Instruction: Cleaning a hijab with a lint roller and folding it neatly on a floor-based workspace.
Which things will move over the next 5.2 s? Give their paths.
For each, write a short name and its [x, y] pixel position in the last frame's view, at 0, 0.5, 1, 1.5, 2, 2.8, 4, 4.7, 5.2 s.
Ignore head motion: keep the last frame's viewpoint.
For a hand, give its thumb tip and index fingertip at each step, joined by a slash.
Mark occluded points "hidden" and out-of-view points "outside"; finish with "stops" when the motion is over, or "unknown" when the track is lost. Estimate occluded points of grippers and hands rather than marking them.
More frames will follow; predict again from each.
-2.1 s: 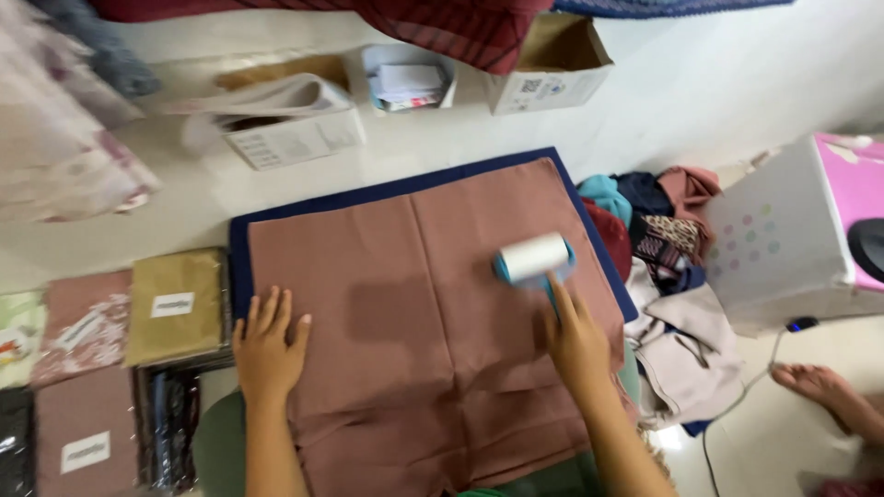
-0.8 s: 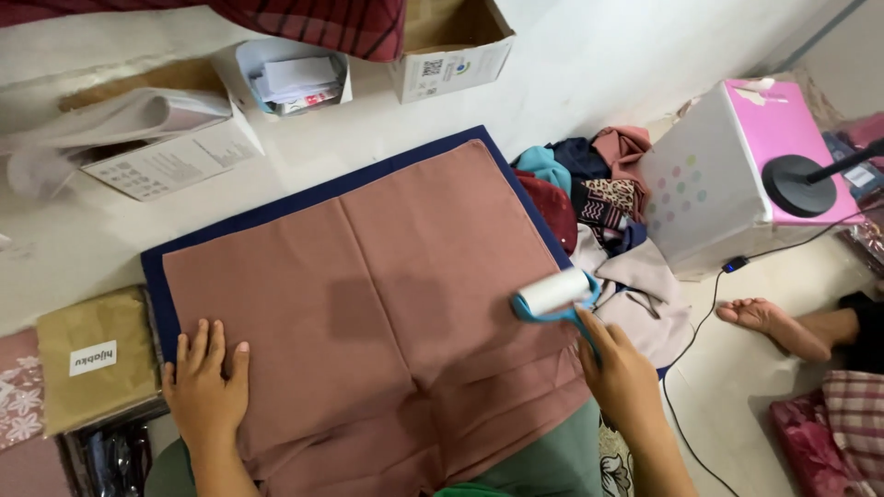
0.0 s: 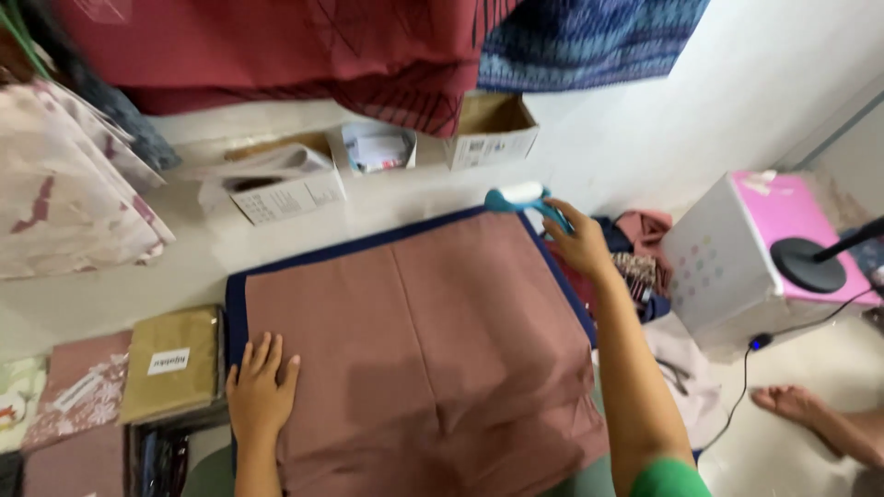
blue lint roller: [522, 200] [499, 115] [520, 146] stops
left hand: [298, 362]/[277, 341] [298, 359]/[277, 338] [223, 366]/[235, 356] [263, 489]/[272, 481] [290, 487]/[287, 496] [190, 292]/[193, 302] [203, 334]/[190, 349] [283, 469]/[283, 479] [284, 459]/[275, 467]
right hand: [548, 228]/[549, 203] [533, 139]/[527, 120] [595, 209]/[569, 213] [616, 335]/[608, 337] [595, 369]/[595, 367] [576, 183]/[572, 183] [578, 258]/[577, 260] [585, 346]/[583, 348] [586, 348]/[586, 350]

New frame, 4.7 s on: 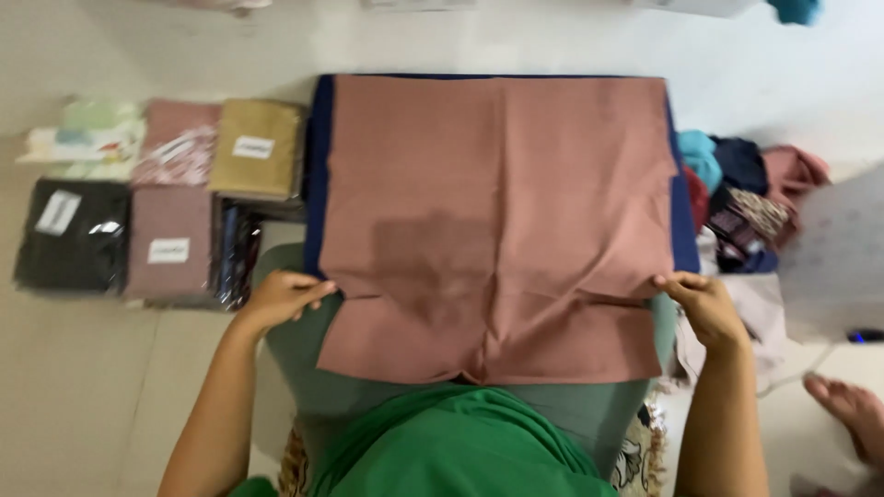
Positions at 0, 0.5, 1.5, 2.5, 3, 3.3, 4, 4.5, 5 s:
blue lint roller: [793, 8] [793, 8] [793, 8] [435, 222] [333, 99] [431, 227] [414, 85] [526, 256] [492, 87]
left hand: [330, 288]/[327, 296] [333, 281]/[323, 284] [276, 214]/[272, 201] [333, 192]/[312, 164] [326, 190]/[311, 158] [331, 191]/[318, 160] stops
right hand: [665, 283]/[662, 285] [665, 285]/[663, 287] [760, 166]/[756, 171] [469, 266]/[459, 240] [349, 133]/[348, 109] [466, 285]/[458, 250] [426, 127]/[430, 95] [548, 317]/[546, 273] [495, 125]/[500, 96]

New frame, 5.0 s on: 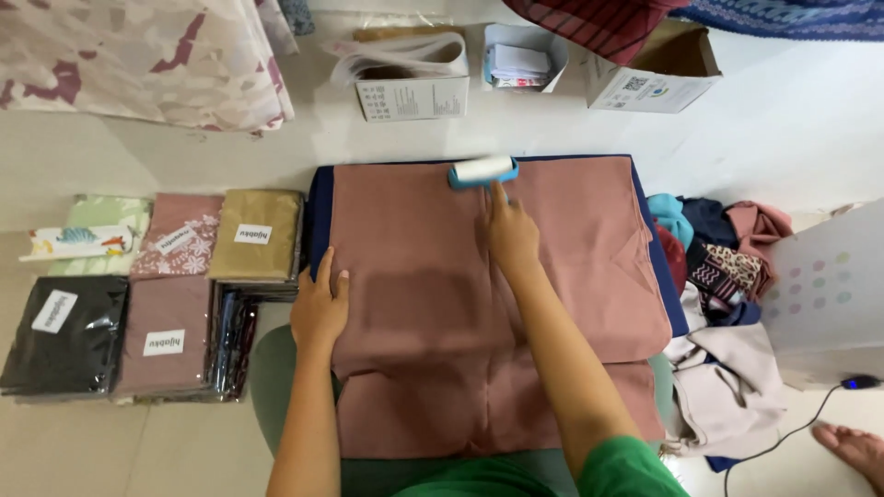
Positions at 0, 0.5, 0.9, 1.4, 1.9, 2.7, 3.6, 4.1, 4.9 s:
blue lint roller: [483, 175] [578, 326] [542, 166] [609, 342] [605, 172] [670, 298] [665, 86] hidden hidden
left hand: [341, 276]/[329, 250] [347, 279]/[332, 253] [348, 278]/[333, 254] [346, 282]/[331, 255] [346, 280]/[331, 254] [346, 281]/[330, 255] [330, 274]/[296, 252] [292, 339]/[307, 341] [350, 362]/[344, 364]
right hand: [489, 207]/[491, 182] [600, 381]/[593, 342] [546, 195]/[551, 176] [628, 406]/[633, 363] [616, 200]/[623, 178] [703, 362]/[712, 327] [718, 58]/[693, 61] [739, 333]/[719, 335] [676, 335]/[672, 337]

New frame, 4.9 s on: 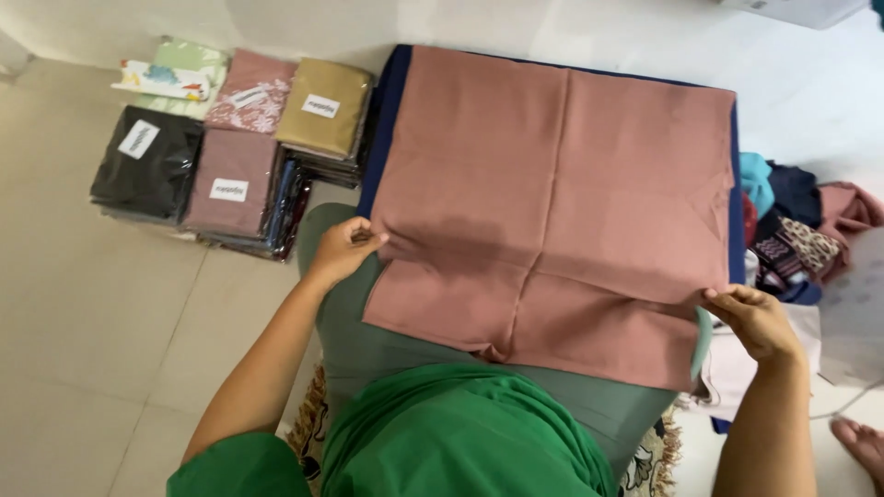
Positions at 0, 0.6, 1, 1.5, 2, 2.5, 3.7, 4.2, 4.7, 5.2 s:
dusty pink hijab: [544, 221] [539, 219] [542, 220] [559, 151] [534, 193] [539, 172] [553, 166] [552, 172] [551, 155] [551, 155]
left hand: [383, 240]/[376, 241] [387, 250]/[386, 242] [356, 207]/[361, 207] outside [404, 36]/[390, 44] [368, 44]/[358, 44] [383, 228]/[374, 230] [365, 234]/[364, 235] [344, 202]/[348, 202] [416, 133]/[382, 91]
right hand: [722, 293]/[717, 294] [701, 310]/[696, 301] [775, 286]/[766, 276] [845, 62]/[841, 56] [733, 105]/[737, 106] [776, 128]/[772, 136] [717, 280]/[712, 281] [735, 289]/[733, 291] [769, 265]/[765, 271] outside

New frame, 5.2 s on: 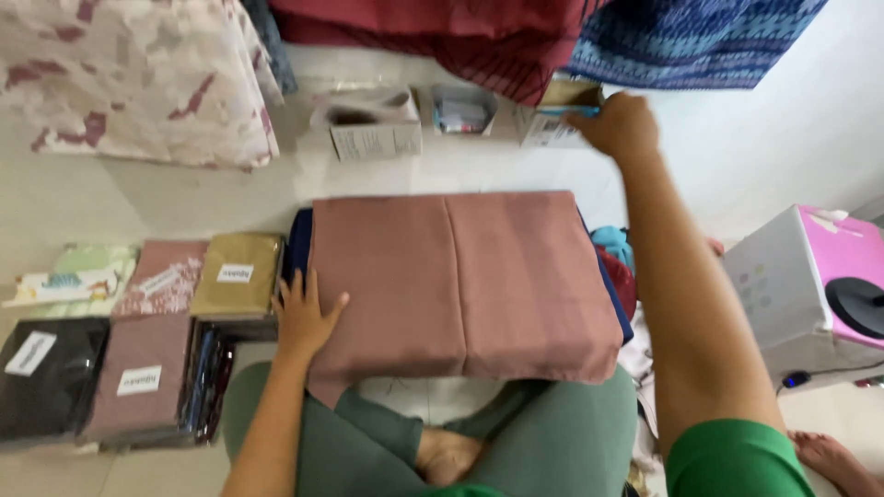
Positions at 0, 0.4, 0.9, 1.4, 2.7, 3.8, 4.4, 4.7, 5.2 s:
blue lint roller: [577, 113] [587, 113] [454, 313] [354, 227] [497, 322] [557, 344] [531, 209] [571, 286] [584, 257]
left hand: [346, 299]/[310, 272] [348, 298]/[318, 277] [349, 305]/[317, 280] [344, 309]/[314, 283] [348, 313]/[318, 284] [348, 311]/[322, 284] stops
right hand: [568, 118]/[607, 117] [595, 136]/[620, 140] [472, 344]/[488, 326] [363, 250]/[379, 247] [511, 364]/[525, 347] [567, 387]/[588, 388] [534, 233]/[550, 233] [576, 307]/[595, 309] [588, 274]/[608, 277]

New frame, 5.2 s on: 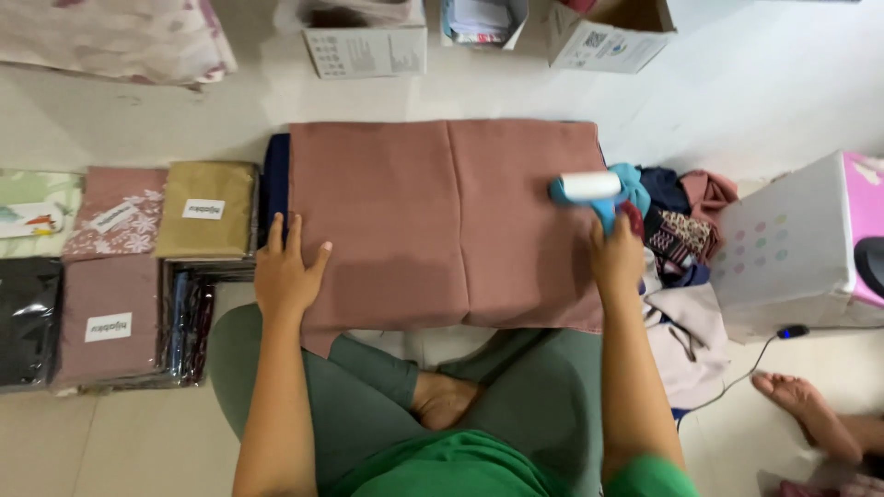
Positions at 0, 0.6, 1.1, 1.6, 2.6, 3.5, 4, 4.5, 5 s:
blue lint roller: [590, 193] [469, 245] [397, 283] [639, 276] [650, 8] [657, 69] stops
dusty pink hijab: [453, 226] [453, 226] [453, 226] [453, 226] [453, 226] [457, 225] [459, 243] [465, 162] [451, 199]
left hand: [330, 249]/[297, 221] [305, 256]/[307, 232] [324, 265]/[319, 236] [327, 257]/[315, 228] [323, 262]/[301, 228] [307, 346]/[283, 344] [294, 350]/[298, 355] [239, 119]/[239, 125] [282, 246]/[276, 245]
right hand: [593, 214]/[615, 216] [520, 261]/[519, 234] [437, 284]/[430, 262] [679, 290]/[683, 265] [672, 12]/[636, 37] [623, 297]/[621, 297] [629, 310]/[621, 305] [692, 115]/[683, 110] [622, 231]/[616, 222]

